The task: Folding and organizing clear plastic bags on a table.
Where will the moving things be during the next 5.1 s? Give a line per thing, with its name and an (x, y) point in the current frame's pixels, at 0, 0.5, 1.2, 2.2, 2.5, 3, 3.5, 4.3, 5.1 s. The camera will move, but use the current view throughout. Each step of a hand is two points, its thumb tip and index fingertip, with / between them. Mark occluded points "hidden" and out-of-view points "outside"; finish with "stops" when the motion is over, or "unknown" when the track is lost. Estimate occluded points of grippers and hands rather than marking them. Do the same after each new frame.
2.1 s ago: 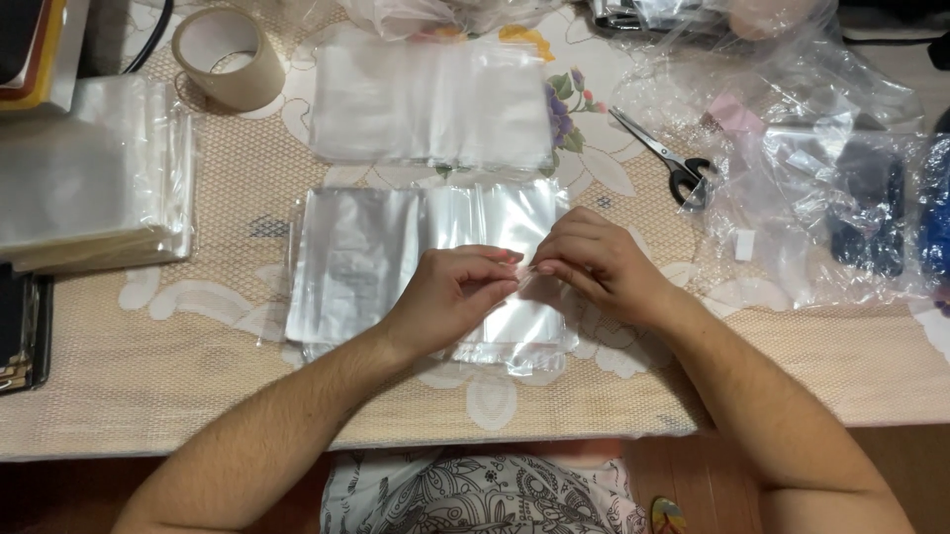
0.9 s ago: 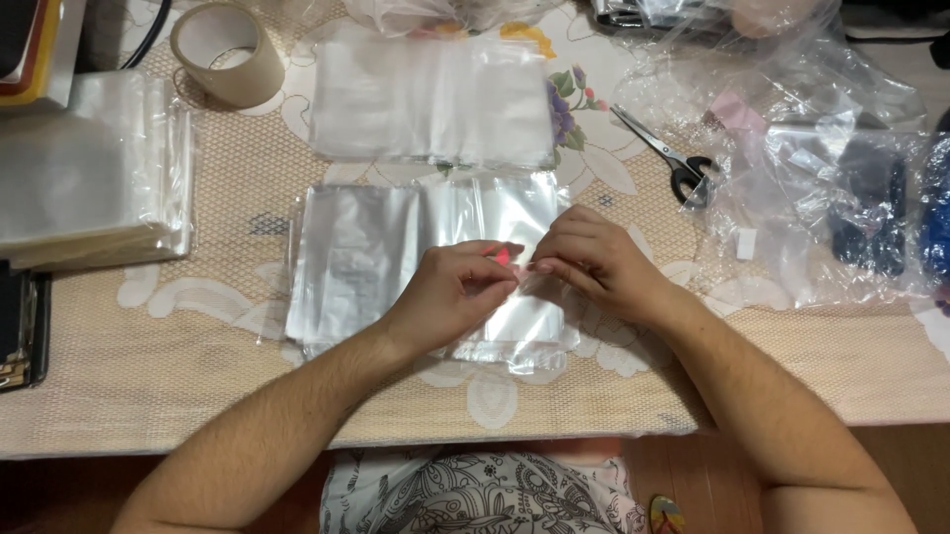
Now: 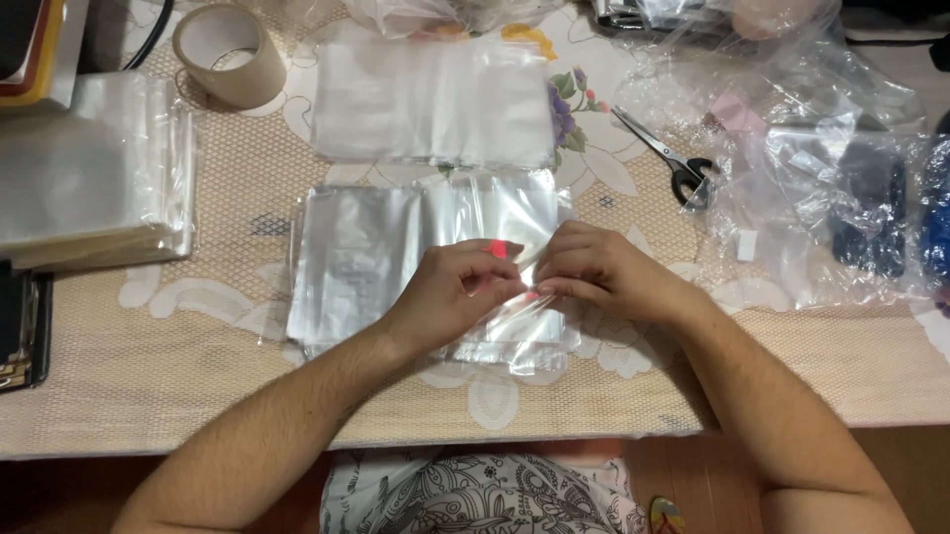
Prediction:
left hand: (520, 287)/(524, 274) (519, 296)/(516, 281) (505, 253)/(493, 254) (493, 264)/(517, 253) (512, 274)/(520, 262) (520, 286)/(507, 274) (500, 244)/(489, 246) (512, 276)/(518, 262) (511, 277)/(525, 269)
right hand: (529, 292)/(534, 294) (533, 291)/(537, 273) (542, 279)/(546, 273) (530, 301)/(522, 291) (526, 299)/(521, 292) (533, 288)/(532, 280) (539, 287)/(540, 286) (539, 274)/(534, 270) (575, 184)/(504, 267)

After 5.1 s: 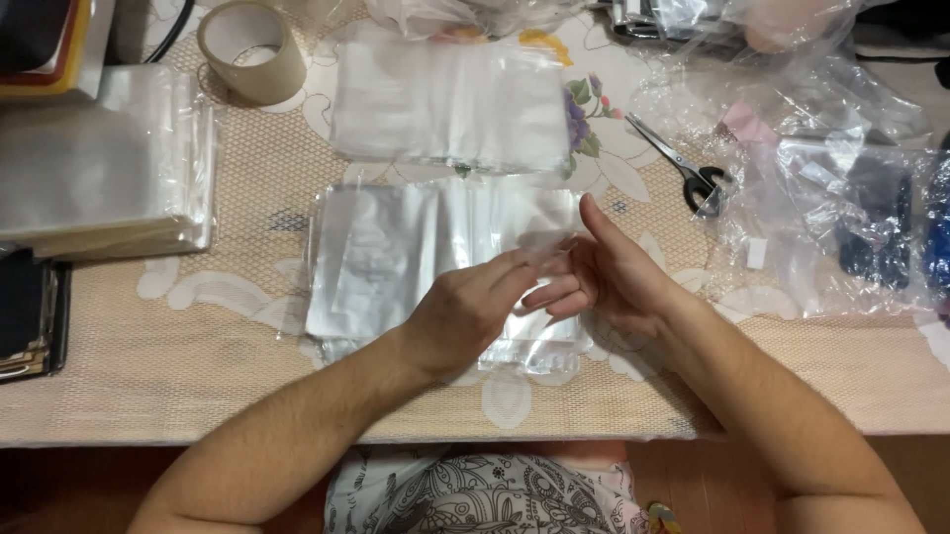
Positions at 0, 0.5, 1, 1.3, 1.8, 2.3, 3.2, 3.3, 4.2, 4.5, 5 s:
clear plastic bag: (445, 258) (443, 253) (440, 188) (436, 119) (436, 98) (442, 93) (455, 96) stops
left hand: (528, 280)/(542, 273) (524, 288)/(576, 266) (444, 172)/(400, 114) (250, 79)/(240, 64) (343, 104)/(307, 99) (367, 121)/(328, 108) (543, 344)/(528, 307) (539, 346)/(515, 317) (526, 296)/(532, 289) (523, 275)/(527, 270) (531, 289)/(543, 276)
right hand: (593, 191)/(518, 270) (538, 229)/(531, 246) (543, 176)/(538, 175) (533, 111)/(530, 84) (523, 92)/(547, 102) (521, 94)/(540, 108) (575, 339)/(556, 302) (572, 322)/(556, 306) (557, 263)/(564, 239) (581, 313)/(559, 292) (568, 292)/(562, 286)

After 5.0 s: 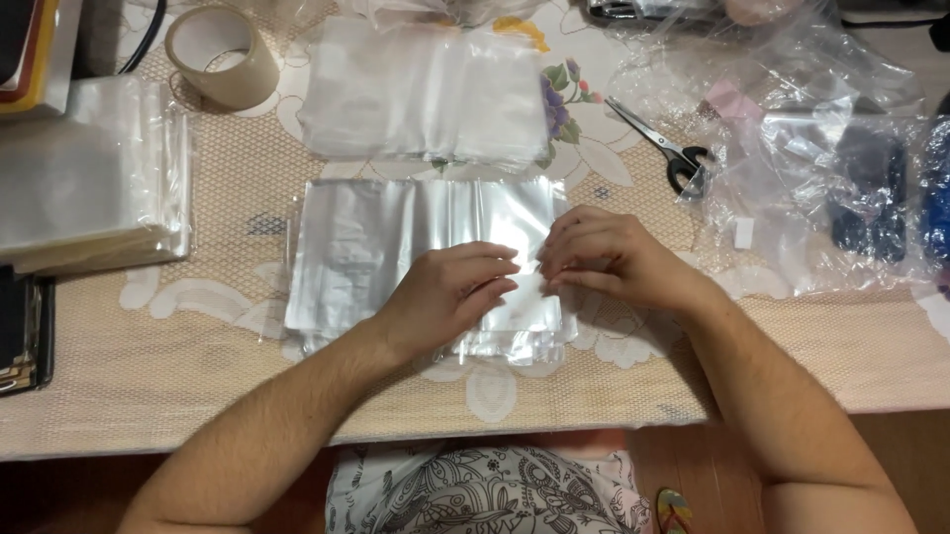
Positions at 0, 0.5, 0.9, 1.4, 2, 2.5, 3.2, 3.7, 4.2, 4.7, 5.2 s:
left hand: (509, 283)/(522, 270) (519, 307)/(513, 290) (515, 300)/(515, 291) (521, 322)/(513, 294) (508, 288)/(511, 288) (503, 266)/(502, 270) (500, 267)/(512, 257) (504, 274)/(506, 271) (497, 292)/(522, 283) (508, 287)/(517, 269) (506, 285)/(516, 281)
right hand: (547, 284)/(541, 279) (544, 283)/(542, 276) (556, 301)/(538, 296) (543, 287)/(539, 280) (536, 256)/(543, 242) (536, 252)/(539, 243) (530, 245)/(538, 242) (525, 247)/(528, 246) (534, 241)/(544, 222) (553, 309)/(543, 312) (539, 264)/(542, 252)

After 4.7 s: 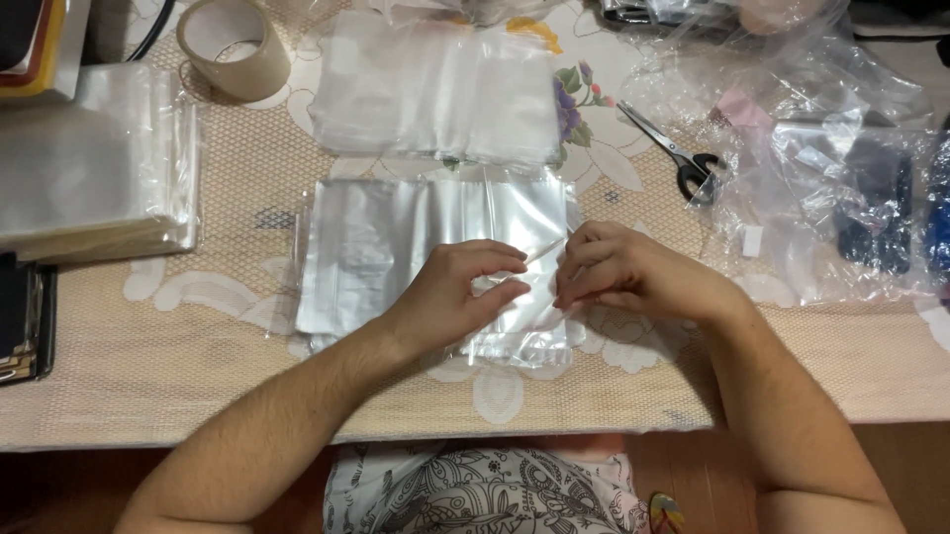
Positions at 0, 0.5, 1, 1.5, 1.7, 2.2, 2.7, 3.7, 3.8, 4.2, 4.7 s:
left hand: (519, 286)/(527, 268) (516, 284)/(526, 280) (506, 267)/(529, 246) (522, 287)/(529, 281) (514, 279)/(524, 273) (492, 254)/(526, 212) (515, 279)/(523, 275) (519, 279)/(526, 274) (518, 277)/(527, 273) (512, 283)/(514, 273) (511, 278)/(509, 271)
right hand: (564, 309)/(553, 312) (549, 264)/(552, 251) (567, 306)/(550, 301) (553, 273)/(566, 263) (553, 272)/(569, 259) (554, 268)/(550, 266) (549, 259)/(559, 250) (547, 266)/(557, 258) (547, 267)/(557, 256) (544, 286)/(561, 233) (557, 284)/(551, 278)

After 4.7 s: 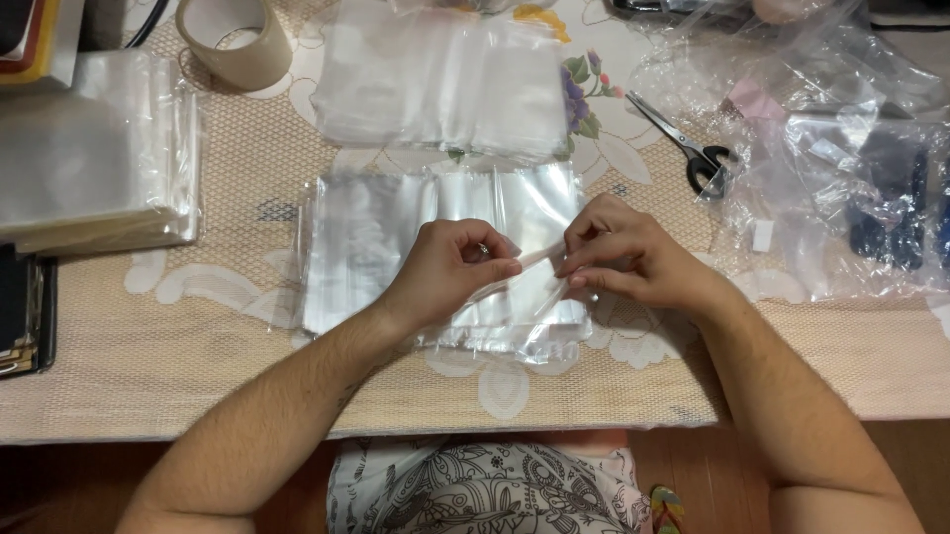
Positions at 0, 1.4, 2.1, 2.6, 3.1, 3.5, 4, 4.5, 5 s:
left hand: (518, 273)/(515, 265) (522, 267)/(532, 266) (495, 251)/(509, 257) (508, 259)/(525, 252) (531, 292)/(534, 275) (523, 285)/(524, 272) (518, 264)/(509, 252) (531, 285)/(533, 269) (517, 276)/(521, 267)
right hand: (565, 279)/(558, 273) (558, 255)/(566, 249) (570, 297)/(554, 270) (575, 313)/(559, 304) (559, 272)/(570, 260) (558, 265)/(567, 253) (564, 277)/(574, 262) (561, 264)/(577, 252) (559, 271)/(574, 264)

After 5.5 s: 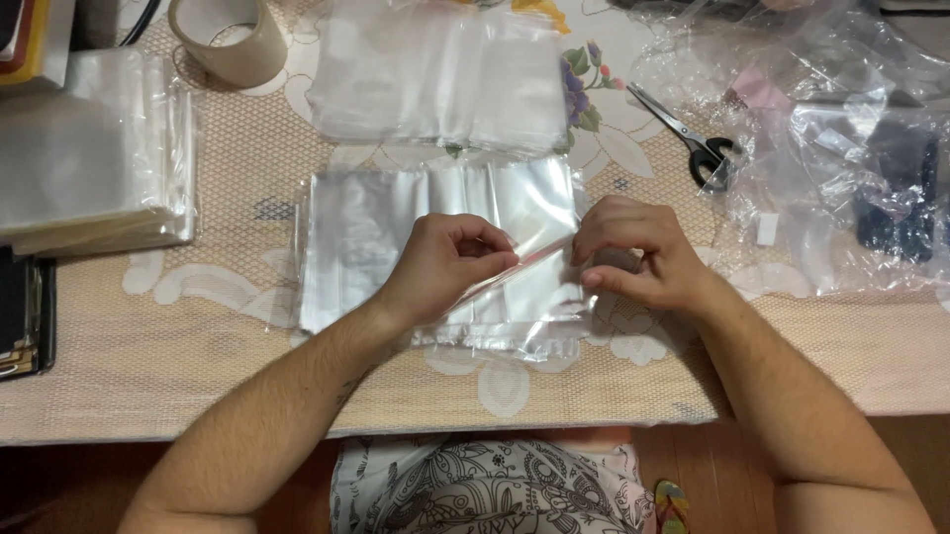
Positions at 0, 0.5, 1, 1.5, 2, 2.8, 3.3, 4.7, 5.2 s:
clear plastic bag: (441, 242) (436, 243) (418, 184) (402, 79) (422, 69) (441, 68) stops
left hand: (513, 264)/(514, 252) (522, 271)/(529, 267) (462, 180)/(415, 109) (259, 67)/(227, 47) (302, 82)/(261, 56) (533, 328)/(529, 282) (538, 313)/(534, 294) (518, 278)/(529, 274) (532, 289)/(534, 274)
right hand: (570, 278)/(572, 271) (584, 179)/(543, 237) (543, 136)/(535, 129) (541, 72)/(532, 71) (536, 77)/(564, 60) (581, 311)/(550, 279) (564, 271)/(562, 260) (564, 266)/(562, 245) (571, 284)/(562, 278)

